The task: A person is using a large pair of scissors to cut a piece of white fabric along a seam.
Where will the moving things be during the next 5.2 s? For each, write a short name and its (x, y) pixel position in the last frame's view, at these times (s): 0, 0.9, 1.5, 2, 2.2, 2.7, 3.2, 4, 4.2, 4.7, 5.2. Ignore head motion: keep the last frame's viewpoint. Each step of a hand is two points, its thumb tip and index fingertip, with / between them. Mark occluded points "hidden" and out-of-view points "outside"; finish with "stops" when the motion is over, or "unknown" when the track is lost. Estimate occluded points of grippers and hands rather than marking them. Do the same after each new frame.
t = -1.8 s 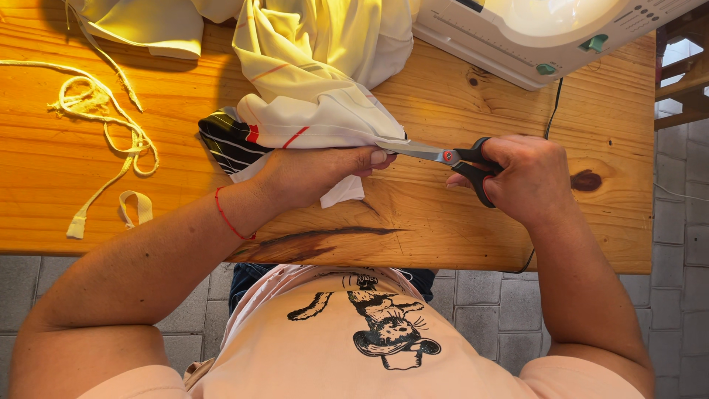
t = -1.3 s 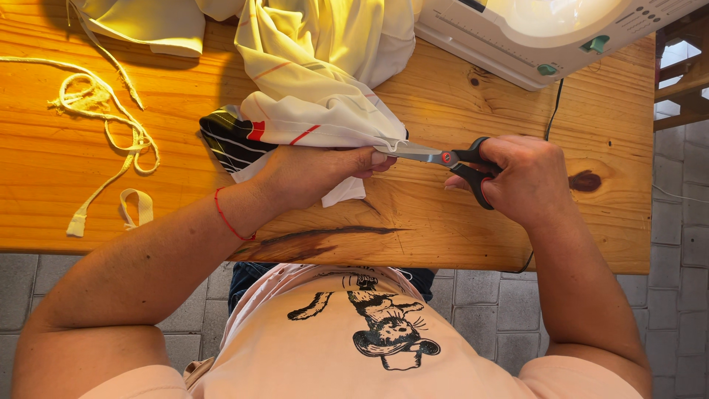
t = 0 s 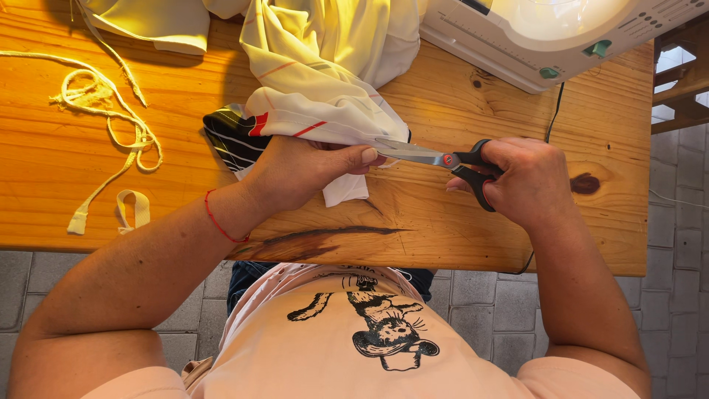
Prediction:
black-handled scissors: (450, 161) (445, 156) (431, 154) (449, 159) (450, 163) (446, 160) (449, 161) (446, 162) (451, 165) (462, 170) (454, 168)
left hand: (375, 152)/(379, 130) (388, 153)/(393, 132) (392, 156)/(398, 137) (369, 143)/(375, 144) (373, 147)/(381, 145) (381, 151)/(389, 144) (386, 151)/(391, 143) (392, 156)/(399, 142) (361, 126)/(375, 145) (379, 163)/(385, 156) (385, 165)/(384, 171)
right hand: (448, 179)/(481, 172) (445, 177)/(479, 168) (431, 175)/(464, 164) (446, 177)/(479, 174) (446, 182)/(479, 177) (442, 178)/(475, 172) (445, 180)/(477, 177) (445, 180)/(478, 178) (449, 182)/(482, 179) (451, 186)/(494, 182) (446, 188)/(486, 178)

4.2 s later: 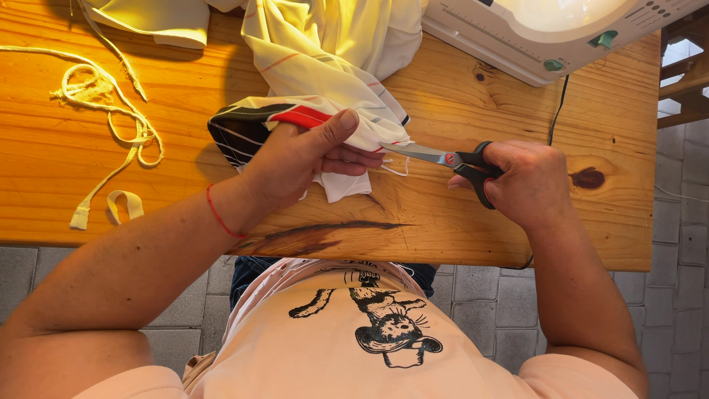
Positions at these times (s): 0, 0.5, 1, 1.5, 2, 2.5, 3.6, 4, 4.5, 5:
black-handled scissors: (452, 160) (463, 165) (455, 163) (447, 161) (449, 163) (440, 161) (428, 161) (441, 164) (450, 169) (442, 167)
left hand: (361, 121)/(375, 140) (379, 158)/(385, 151) (385, 160)/(385, 166) (385, 158)/(395, 147) (377, 156)/(391, 137) (384, 157)/(398, 142) (376, 158)/(387, 145) (372, 164)/(382, 155) (374, 167)/(383, 158) (383, 168)/(390, 155)
right hand: (451, 177)/(483, 174) (453, 181)/(496, 177) (447, 183)/(488, 173) (440, 186)/(471, 167) (443, 181)/(477, 176) (437, 181)/(469, 172) (427, 181)/(461, 172) (437, 183)/(471, 177) (445, 189)/(479, 182) (440, 189)/(471, 177)

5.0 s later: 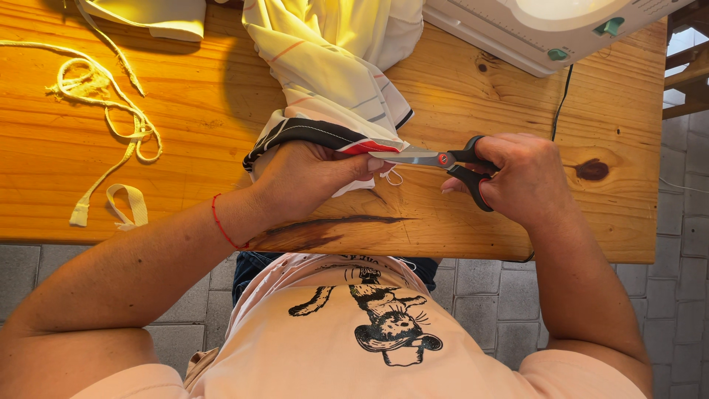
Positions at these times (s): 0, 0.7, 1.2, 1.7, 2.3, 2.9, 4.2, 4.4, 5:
left hand: (385, 161)/(392, 147) (378, 153)/(394, 142) (382, 156)/(399, 143) (361, 160)/(382, 153) (384, 171)/(393, 163) (385, 167)/(401, 156) (398, 152)/(413, 144) (395, 148)/(411, 140) (400, 154)/(415, 143)
right hand: (442, 182)/(475, 169) (438, 178)/(471, 166) (438, 176)/(472, 168) (449, 182)/(493, 176) (445, 186)/(487, 171) (446, 184)/(491, 173) (447, 177)/(480, 169) stops

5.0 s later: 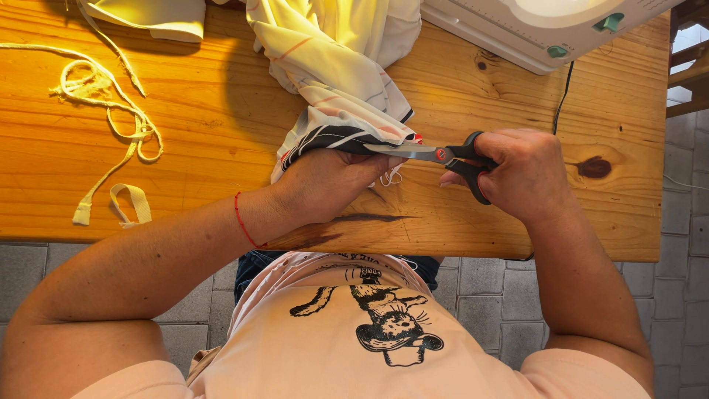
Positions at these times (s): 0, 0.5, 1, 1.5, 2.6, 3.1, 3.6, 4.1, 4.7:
black-handled scissors: (442, 154) (458, 164) (456, 157) (451, 154) (451, 155) (453, 152) (446, 149) (451, 155) (468, 153)
left hand: (397, 152)/(412, 140) (374, 162)/(388, 159) (377, 164)/(390, 153) (375, 161)/(391, 156) (386, 158)/(400, 137) (385, 154)/(396, 132) (395, 157)/(407, 140) (383, 157)/(394, 158) (339, 125)/(379, 112)
right hand: (442, 173)/(476, 166) (453, 182)/(492, 176) (451, 183)/(497, 167) (448, 176)/(492, 162) (448, 179)/(496, 166) (449, 175)/(500, 163) (444, 171)/(495, 163) (450, 177)/(500, 171) (454, 174)/(502, 164)

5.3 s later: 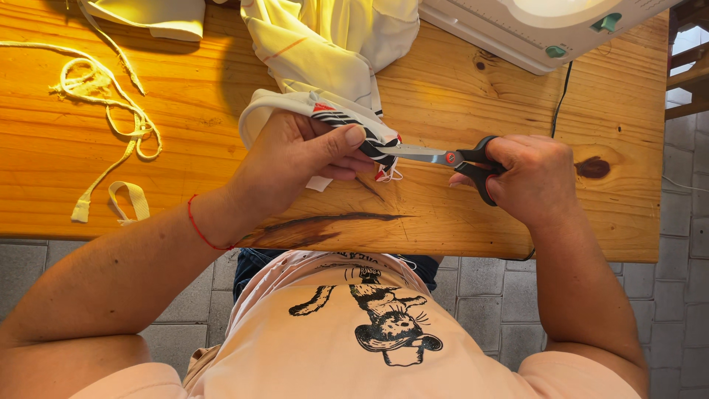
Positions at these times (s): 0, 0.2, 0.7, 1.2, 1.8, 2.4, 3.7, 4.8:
left hand: (362, 134)/(376, 145) (373, 145)/(383, 156) (385, 160)/(401, 150) (378, 155)/(379, 164) (389, 162)/(394, 164) (394, 161)/(399, 156) (390, 160)/(392, 176) (387, 151)/(397, 145)
right hand: (447, 177)/(494, 170) (450, 177)/(498, 170) (451, 192)/(490, 180) (456, 192)/(497, 182) (443, 185)/(482, 170) (446, 187)/(475, 176) (439, 187)/(484, 178) (436, 184)/(467, 169)

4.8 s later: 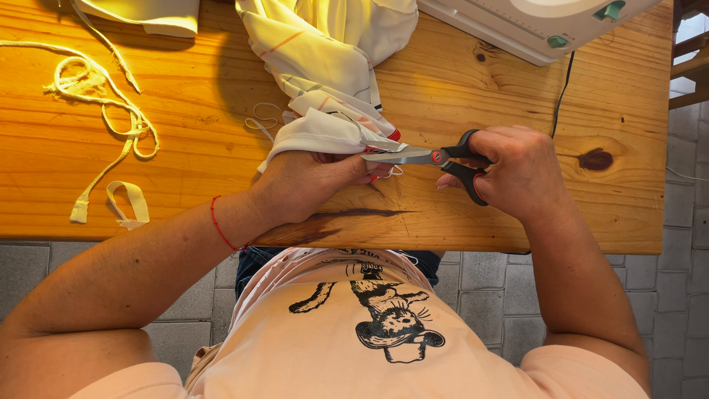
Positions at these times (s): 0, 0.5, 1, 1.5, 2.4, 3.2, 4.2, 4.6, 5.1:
left hand: (386, 147)/(396, 141) (384, 157)/(392, 148) (381, 155)/(387, 145) (386, 151)/(390, 139) (390, 153)/(391, 133) (389, 154)/(394, 136) (387, 153)/(395, 143) (381, 160)/(386, 145) (384, 159)/(392, 149)
right hand: (437, 179)/(467, 164) (444, 178)/(476, 170) (441, 181)/(474, 167) (436, 182)/(467, 165) (436, 187)/(471, 168) (443, 179)/(478, 171) (441, 181)/(475, 171) (443, 180)/(478, 173) (440, 181)/(473, 170)

